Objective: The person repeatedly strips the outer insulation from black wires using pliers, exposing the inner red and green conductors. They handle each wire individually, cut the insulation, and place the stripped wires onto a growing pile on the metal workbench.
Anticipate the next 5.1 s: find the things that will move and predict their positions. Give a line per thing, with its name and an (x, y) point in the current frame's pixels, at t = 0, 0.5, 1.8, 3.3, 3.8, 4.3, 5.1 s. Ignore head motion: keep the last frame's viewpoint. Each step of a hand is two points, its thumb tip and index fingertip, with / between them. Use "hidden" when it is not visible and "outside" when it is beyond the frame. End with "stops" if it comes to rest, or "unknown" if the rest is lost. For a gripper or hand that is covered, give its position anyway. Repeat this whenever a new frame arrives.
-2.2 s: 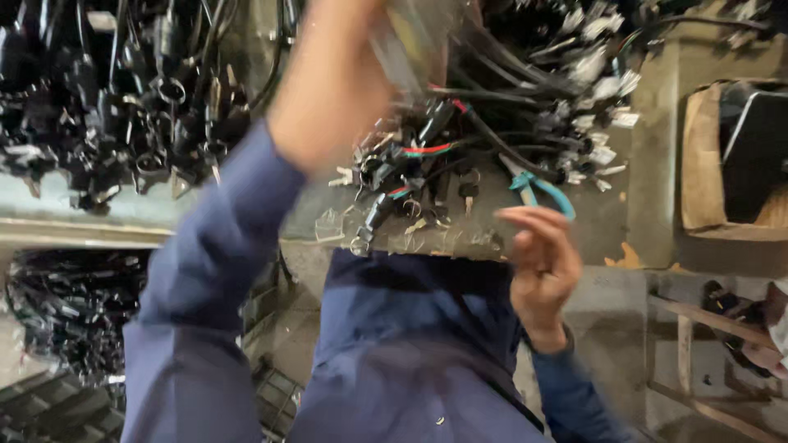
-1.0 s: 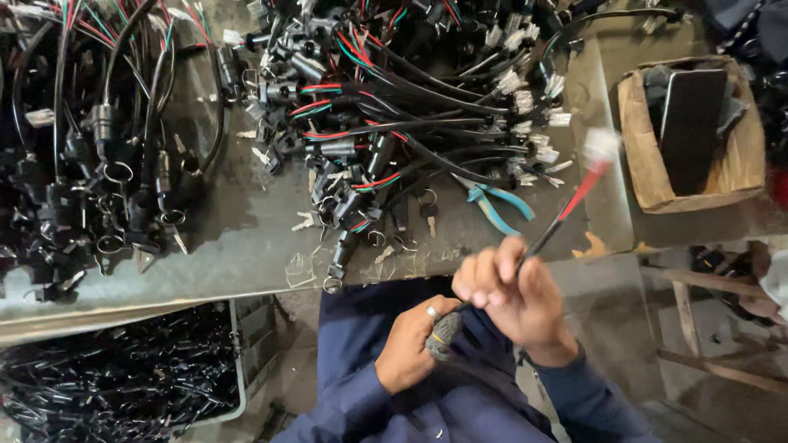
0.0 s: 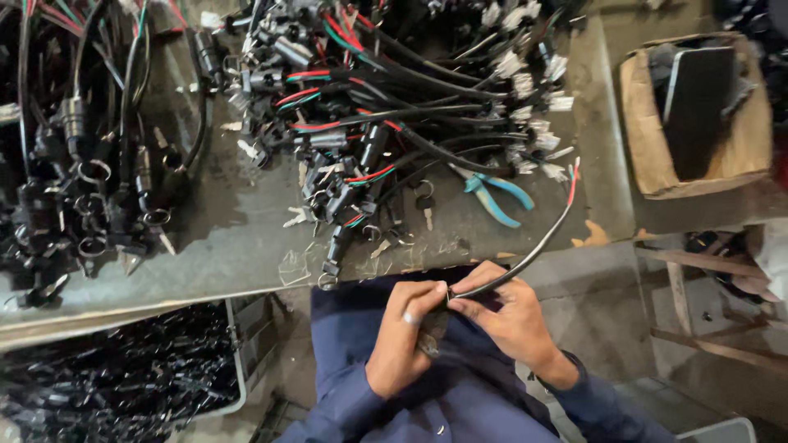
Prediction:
teal-handled pliers: (479, 183) (479, 183) (479, 183) (473, 301) (469, 320) (466, 291) (457, 300)
black cable with ignition switch: (517, 268) (464, 226) (422, 195) (465, 208) (448, 226) (452, 217) (454, 206)
left hand: (441, 328)/(442, 292) (424, 299)/(419, 275) (390, 278)/(388, 271) (422, 316)/(421, 280) (434, 316)/(426, 291) (430, 307)/(418, 275) (404, 306)/(400, 278)
right hand: (462, 311)/(464, 298) (451, 315)/(434, 298) (478, 216)/(516, 173) (489, 322)/(470, 279) (482, 323)/(463, 300) (488, 304)/(466, 275) (469, 316)/(459, 293)

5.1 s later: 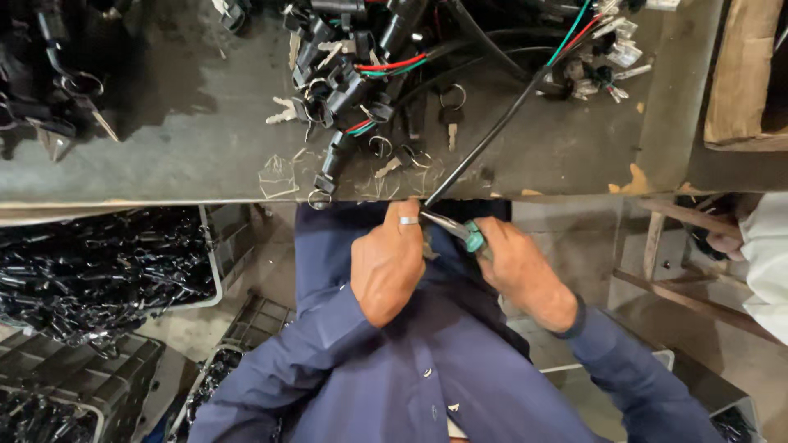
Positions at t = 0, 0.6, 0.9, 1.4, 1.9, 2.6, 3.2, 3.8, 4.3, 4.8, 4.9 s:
teal-handled pliers: (472, 237) (459, 256) (462, 270) (479, 259) (510, 122) (564, 102) stops
black cable with ignition switch: (499, 127) (501, 155) (530, 211) (453, 168) hidden hidden hidden hidden hidden hidden hidden
black cable with ignition switch: hidden hidden hidden hidden hidden outside (571, 270) (557, 227) (557, 238) (553, 223) (540, 215)
left hand: (413, 237)/(414, 205) (422, 256)/(426, 216) (428, 314)/(467, 267) (379, 266)/(373, 226) outside (448, 204)/(510, 160) (483, 318)/(502, 297) (437, 273)/(451, 256) (431, 265)/(440, 235) (439, 281)/(454, 245) (441, 270)/(443, 236)
right hand: (479, 256)/(475, 230) (466, 275)/(462, 244) (461, 271)/(450, 248) (487, 278)/(485, 253) (527, 153)/(537, 104) (686, 127)/(607, 68) (724, 276)/(659, 289) (539, 260)/(527, 261) (473, 267)/(474, 253) (453, 259)/(459, 248) (454, 257)/(456, 242)

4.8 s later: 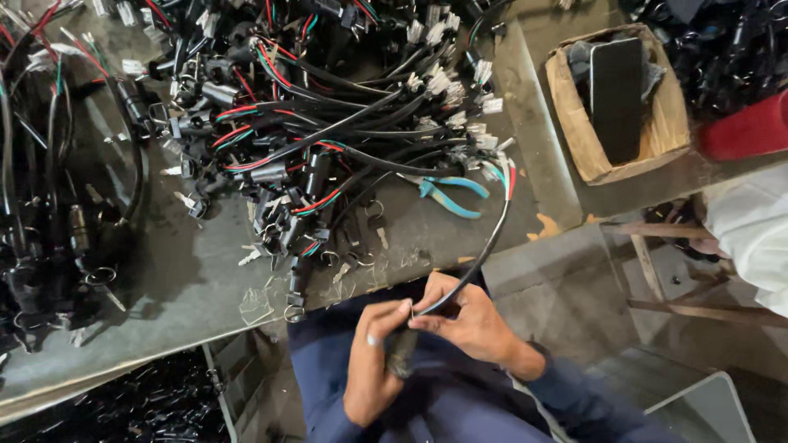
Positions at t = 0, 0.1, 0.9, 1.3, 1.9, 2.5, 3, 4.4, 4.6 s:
teal-handled pliers: (431, 187) (431, 187) (431, 187) (431, 187) (478, 245) (446, 301) (435, 297) (428, 316) (430, 315)
black cable with ignition switch: (475, 266) (464, 263) (452, 258) (412, 212) (416, 236) (445, 253) (397, 218) (400, 238) (407, 252)
left hand: (408, 341)/(404, 306) (407, 331)/(396, 302) (412, 323)/(419, 304) (396, 313)/(374, 293) (386, 303)/(371, 294) (407, 320)/(400, 280) (395, 318)/(384, 289) (388, 340)/(388, 298) (396, 354)/(399, 304)
right hand: (413, 319)/(416, 308) (412, 317)/(412, 304) (419, 339)/(412, 320) (422, 274)/(432, 239) (465, 288)/(471, 256) (455, 307)/(432, 276) (458, 314)/(429, 281) (414, 326)/(400, 301) (415, 323)/(397, 303)

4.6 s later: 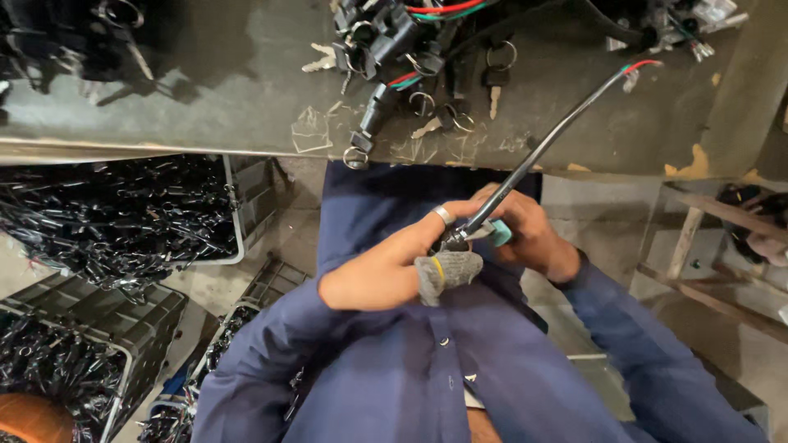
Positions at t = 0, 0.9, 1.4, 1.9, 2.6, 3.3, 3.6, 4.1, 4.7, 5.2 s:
teal-handled pliers: (496, 231) (544, 126) (609, 69) (609, 69) (609, 69) (609, 69) (609, 69) (609, 69) (608, 70) (513, 218)
black cable with ignition switch: hidden outside (588, 126) (577, 239) (605, 158) (607, 193) (506, 86) (543, 127) (561, 85) (582, 132)
left hand: (470, 268)/(490, 211) outside (511, 261)/(524, 237) (524, 285)/(547, 260) (472, 240)/(490, 218) (459, 257)/(489, 222) (447, 215)/(441, 184) (479, 231)/(473, 198) (490, 195)/(478, 172) (476, 194)/(497, 166)
right hand: (478, 234)/(473, 206) (568, 139)/(582, 89) (787, 54)/(659, 24) outside (536, 247)/(521, 223) (487, 240)/(506, 199) (473, 236)/(467, 197) (477, 241)/(471, 215) (598, 126)/(662, 85) (525, 257)/(522, 204)

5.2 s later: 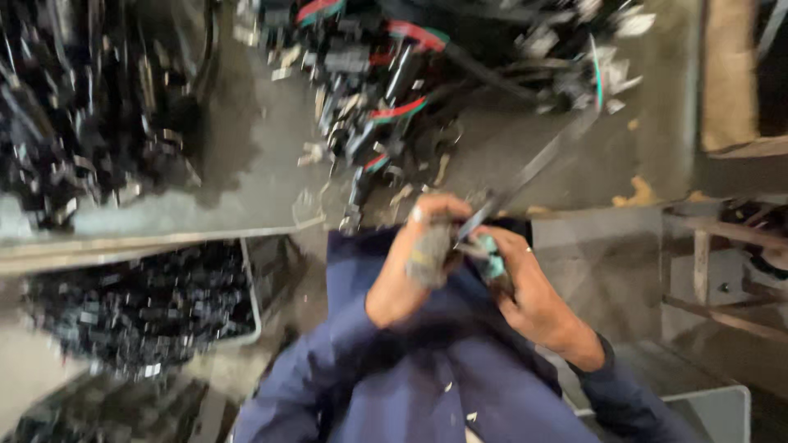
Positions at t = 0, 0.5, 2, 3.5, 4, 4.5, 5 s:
teal-handled pliers: (490, 256) (504, 254) (477, 267) (508, 269) (524, 177) (574, 142) (574, 142)
black cable with ignition switch: (523, 178) (481, 187) (494, 177) hidden hidden hidden hidden
black cable with ignition switch: hidden outside outside outside outside (473, 163) (535, 265)
left hand: (446, 237)/(459, 212) (445, 267)/(447, 228) (420, 259)/(419, 233) (198, 231)/(240, 222) outside (447, 280)/(485, 279) (483, 302)/(491, 274)
right hand: (504, 289)/(492, 242) (516, 278)/(505, 231) (484, 282)/(485, 263) (499, 274)/(498, 248) (525, 192)/(526, 150) (525, 164)/(454, 141) (753, 215)/(668, 265)

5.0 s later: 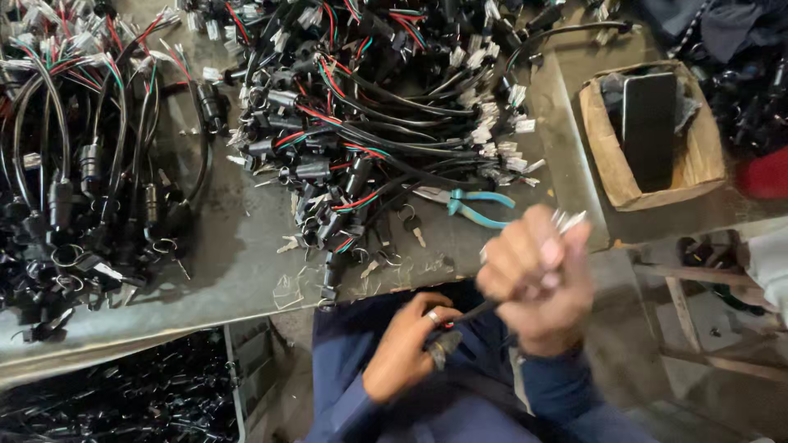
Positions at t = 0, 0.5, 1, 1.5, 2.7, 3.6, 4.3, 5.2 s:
teal-handled pliers: (458, 202) (458, 202) (458, 202) (458, 202) (458, 202) (458, 202) (497, 243) (469, 321)
black cable with ignition switch: (492, 302) (515, 288) (478, 263) (490, 300) (436, 253) (500, 284) (415, 219) (413, 241)
left hand: (456, 341)/(458, 315) (448, 347)/(451, 328) (421, 343)/(415, 305) (425, 341)/(426, 314) (405, 324)/(401, 296) (431, 321)/(430, 298) (374, 289)/(377, 274) (406, 339)/(408, 306)
right hand: (576, 227)/(544, 271) (657, 202)/(614, 240) (447, 314)/(441, 308) (436, 333)/(439, 307) (433, 339)/(425, 307) (439, 347)/(434, 328) (489, 269)/(500, 245) (477, 345)/(461, 299)

